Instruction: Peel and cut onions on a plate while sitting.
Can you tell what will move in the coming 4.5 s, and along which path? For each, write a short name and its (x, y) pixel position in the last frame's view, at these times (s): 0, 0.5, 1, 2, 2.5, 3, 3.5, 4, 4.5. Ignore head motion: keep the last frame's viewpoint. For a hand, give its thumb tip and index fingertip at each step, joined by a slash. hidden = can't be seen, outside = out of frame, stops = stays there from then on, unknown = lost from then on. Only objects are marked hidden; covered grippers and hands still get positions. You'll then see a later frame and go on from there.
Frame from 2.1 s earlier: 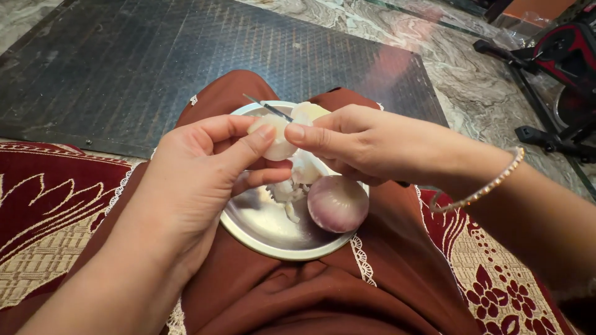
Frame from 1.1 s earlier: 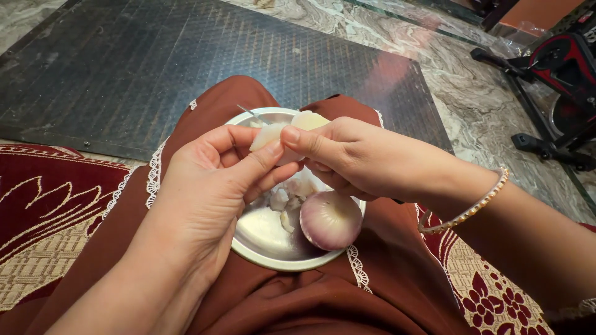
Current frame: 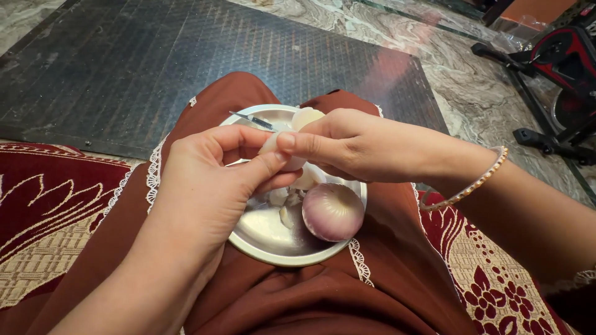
small black-handled knife: (272, 128) (270, 132) (277, 125) (275, 126) (273, 122) (269, 124) (274, 123) (298, 134) (300, 142)
small white onion piece: (281, 149) (285, 153) (278, 142) (276, 142) (276, 143) (271, 141) (278, 141) (283, 149) (281, 151)
left hand: (283, 149)/(290, 149) (283, 155)/(288, 149) (275, 141)/(279, 137) (275, 152)/(276, 140) (276, 156)/(278, 139) (274, 154)/(274, 139) (278, 156)/(276, 138) (288, 160)/(293, 147) (285, 162)/(292, 155)
right hand: (287, 144)/(284, 176) (284, 140)/(284, 177) (291, 149)/(304, 183) (291, 158)/(296, 180) (289, 158)/(286, 180) (285, 155)/(278, 172) (294, 145)/(312, 178) (297, 158)/(312, 176) (291, 156)/(319, 175)

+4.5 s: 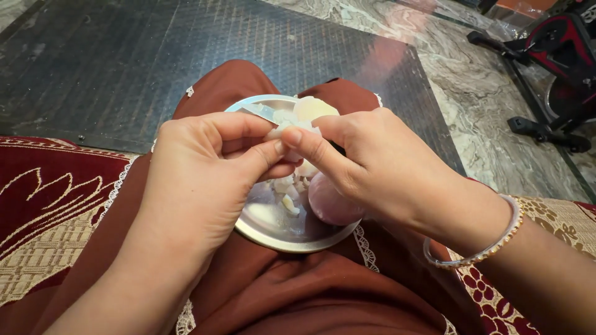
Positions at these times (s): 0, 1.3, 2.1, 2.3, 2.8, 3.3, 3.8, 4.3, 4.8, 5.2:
small black-handled knife: (300, 126) (300, 91) (281, 98) (279, 101) (297, 121) (300, 131) (300, 138) (313, 111) (331, 146) (344, 125)
small white onion piece: (281, 134) (282, 107) (279, 117) (275, 117) (281, 135) (281, 142) (280, 146) (282, 131) (260, 131) (269, 145)
round purple onion: (333, 201) (333, 201) (333, 201) (333, 201) (333, 201) (333, 201) (333, 201) (333, 201) (336, 193) (348, 160)
left hand: (286, 144)/(292, 138) (271, 113)/(290, 103) (277, 124)/(282, 113) (275, 127)/(275, 114) (287, 145)/(291, 133) (289, 149)/(292, 144) (289, 151)/(292, 141) (275, 135)/(284, 114) (266, 136)/(268, 117) (275, 150)/(277, 133)
right hand: (292, 138)/(319, 158) (292, 122)/(292, 158) (297, 130)/(288, 159) (298, 124)/(289, 154) (298, 136)/(318, 162) (294, 148)/(321, 161) (288, 150)/(313, 169) (294, 153)/(302, 143) (332, 226)/(338, 157) (336, 187)/(359, 130)

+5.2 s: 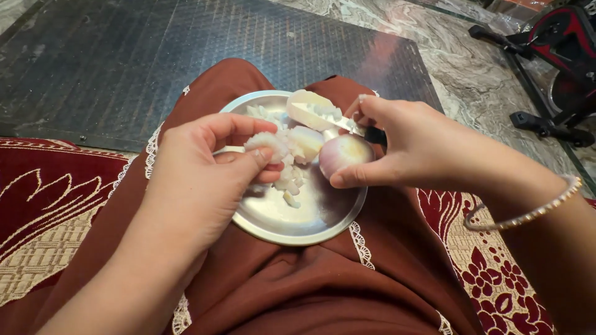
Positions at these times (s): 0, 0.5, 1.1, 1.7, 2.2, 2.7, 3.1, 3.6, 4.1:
small black-handled knife: (343, 124) (329, 101) (298, 137) (302, 142) (299, 137) (292, 134) (301, 146) (289, 133) (298, 133)
small white onion piece: (266, 145) (275, 136) (269, 130) (279, 138) (281, 140) (279, 140) (281, 137) (276, 136) (285, 136)
left hand: (273, 150)/(275, 133) (273, 139)/(280, 125) (265, 132)/(276, 125) (277, 129)/(292, 149) (269, 130)/(283, 144) (276, 139)/(289, 156) (276, 132)/(292, 147) (277, 131)/(293, 149) (268, 124)/(287, 142)
right hand: (334, 186)/(358, 129) (320, 138)/(324, 137) (283, 150)/(275, 188) (291, 146)/(272, 184) (300, 143)/(279, 181) (294, 145)/(278, 187) (288, 149)/(270, 186) (292, 145)/(275, 185) (293, 144)/(279, 176)

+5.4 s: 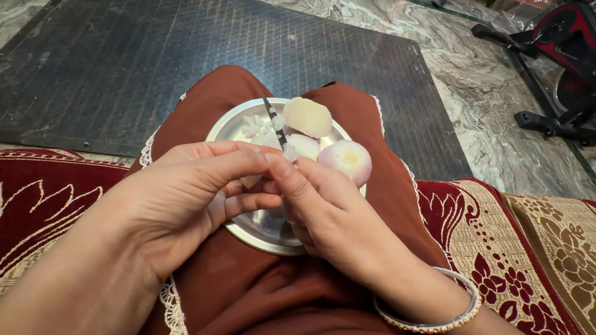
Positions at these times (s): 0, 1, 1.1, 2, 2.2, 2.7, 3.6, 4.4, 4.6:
small black-handled knife: (289, 153) (279, 151) (279, 152) (293, 157) (289, 154) (280, 153) (272, 153) (273, 152) (289, 155)
small white onion piece: (269, 158) (269, 160) (269, 160) (274, 159) (276, 161) (271, 159) (269, 162) (271, 170) (274, 155)
left hand: (264, 153)/(275, 160) (267, 161)/(275, 163) (268, 160)/(276, 163) (270, 164)/(281, 152) (274, 166)/(279, 153) (273, 165)/(270, 151) (265, 169)/(258, 158) (259, 165)/(244, 150) (262, 154)/(239, 137)
right hand: (285, 164)/(279, 202) (287, 166)/(282, 209) (286, 165)/(287, 212) (283, 166)/(268, 199) (286, 166)/(274, 206) (288, 164)/(295, 210) (288, 166)/(284, 215) (285, 165)/(281, 212) (285, 168)/(274, 206)

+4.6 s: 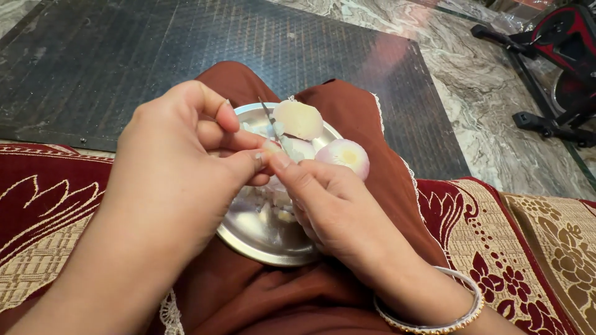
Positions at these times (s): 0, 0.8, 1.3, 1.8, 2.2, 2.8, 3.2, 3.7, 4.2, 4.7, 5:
small black-handled knife: (287, 150) (279, 144) (290, 149) (280, 145) (271, 147) (289, 153) (286, 146) (285, 147) (274, 147) (277, 153) (273, 147)
small white onion piece: (271, 149) (270, 153) (273, 155) (269, 155) (266, 156) (271, 151) (275, 156) (274, 160) (270, 156) (269, 167) (271, 160)
left hand: (259, 148)/(236, 130) (263, 151)/(239, 142) (260, 155)/(235, 150) (260, 150)/(239, 153) (260, 153)/(238, 154) (258, 154)/(238, 144) (267, 157)/(249, 157) (265, 157)/(247, 157) (265, 156)/(242, 148) (261, 166)/(239, 148) (261, 161)/(245, 148)
right hand: (283, 162)/(271, 202) (287, 159)/(266, 200) (290, 164)/(265, 192) (280, 165)/(259, 188) (280, 163)/(260, 201) (276, 164)/(257, 194) (286, 162)/(270, 201) (288, 163)/(269, 197) (282, 162)/(263, 203) (278, 168)/(268, 201) (281, 162)/(256, 193)

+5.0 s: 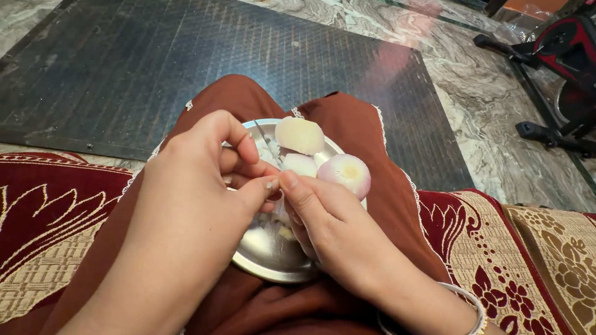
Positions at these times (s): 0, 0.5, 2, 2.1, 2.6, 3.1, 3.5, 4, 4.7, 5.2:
small black-handled knife: (279, 166) (284, 167) (281, 163) (274, 159) (275, 167) (294, 176) (297, 177) (298, 169) (295, 168) (277, 163)
left hand: (268, 180)/(252, 168) (267, 170)/(249, 161) (267, 171)/(246, 164) (265, 174)/(245, 165) (265, 171)/(245, 163) (263, 158)/(244, 144) (245, 165)/(250, 127) (255, 160)/(257, 126) (269, 37)/(281, 28) (324, 85)/(328, 72)
right hand: (287, 181)/(262, 210) (283, 182)/(272, 222) (283, 184)/(258, 210) (282, 183)/(252, 203) (287, 177)/(300, 226) (306, 160)/(303, 221) (306, 154)/(302, 224) (306, 147)/(299, 213) (305, 157)/(303, 216) (285, 175)/(298, 226)

